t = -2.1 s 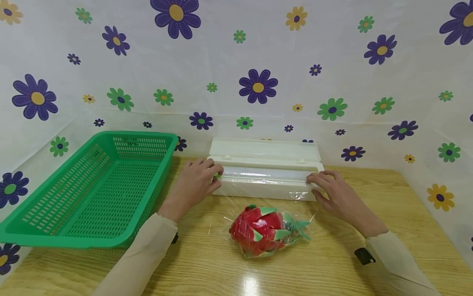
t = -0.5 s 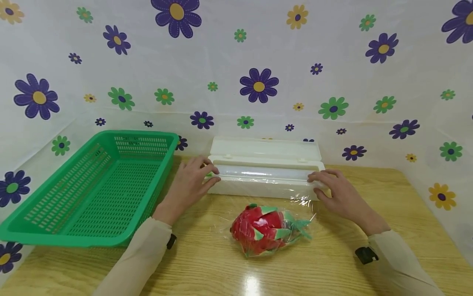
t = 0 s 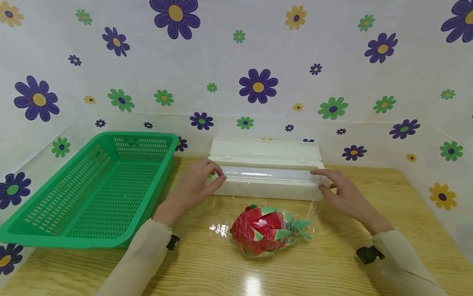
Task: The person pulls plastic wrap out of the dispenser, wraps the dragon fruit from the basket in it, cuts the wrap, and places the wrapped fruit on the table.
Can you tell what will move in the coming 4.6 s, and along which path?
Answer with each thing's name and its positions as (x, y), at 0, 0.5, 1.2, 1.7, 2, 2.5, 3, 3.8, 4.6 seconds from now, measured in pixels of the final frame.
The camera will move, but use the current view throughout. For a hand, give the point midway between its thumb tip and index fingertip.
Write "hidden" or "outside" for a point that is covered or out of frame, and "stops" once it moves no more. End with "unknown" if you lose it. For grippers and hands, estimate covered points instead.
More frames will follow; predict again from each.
sheet of clear plastic wrap: (265, 215) (265, 225) (263, 226) (263, 227) (263, 229) (261, 227) (261, 226) stops
left hand: (218, 177) (223, 177) (227, 182) (235, 191) (242, 208) (240, 241) (241, 250) (237, 233) (225, 216)
right hand: (304, 178) (290, 190) (254, 224) (254, 223) (253, 222) (252, 221) (252, 218) stops

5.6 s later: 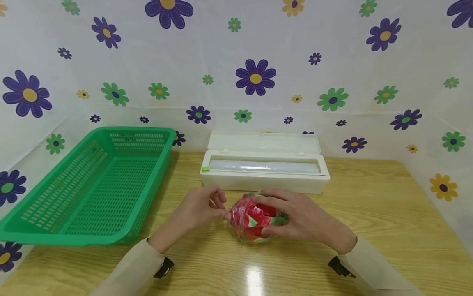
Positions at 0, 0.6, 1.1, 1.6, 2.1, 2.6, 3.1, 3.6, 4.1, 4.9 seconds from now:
sheet of clear plastic wrap: (259, 217) (265, 215) (272, 215) (273, 215) (273, 214) (272, 214) (273, 213) (270, 211) stops
left hand: (220, 206) (242, 198) (265, 220) (263, 225) (263, 225) (263, 224) (263, 222) stops
right hand: (250, 211) (269, 200) (291, 191) (296, 191) (293, 199) (292, 194) (295, 190) (284, 199) (277, 197) (273, 185)

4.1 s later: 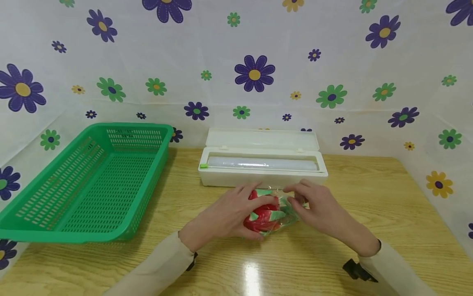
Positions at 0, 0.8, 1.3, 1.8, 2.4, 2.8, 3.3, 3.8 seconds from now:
sheet of clear plastic wrap: (269, 210) (267, 208) (264, 205) (263, 206) (259, 207) (259, 213) (263, 209) hidden
left hand: (261, 216) (263, 217) (263, 209) (259, 190) (255, 185) (252, 187) (236, 194) unknown
right hand: (276, 194) (271, 182) (271, 197) (268, 202) (268, 210) (266, 215) (269, 207) unknown

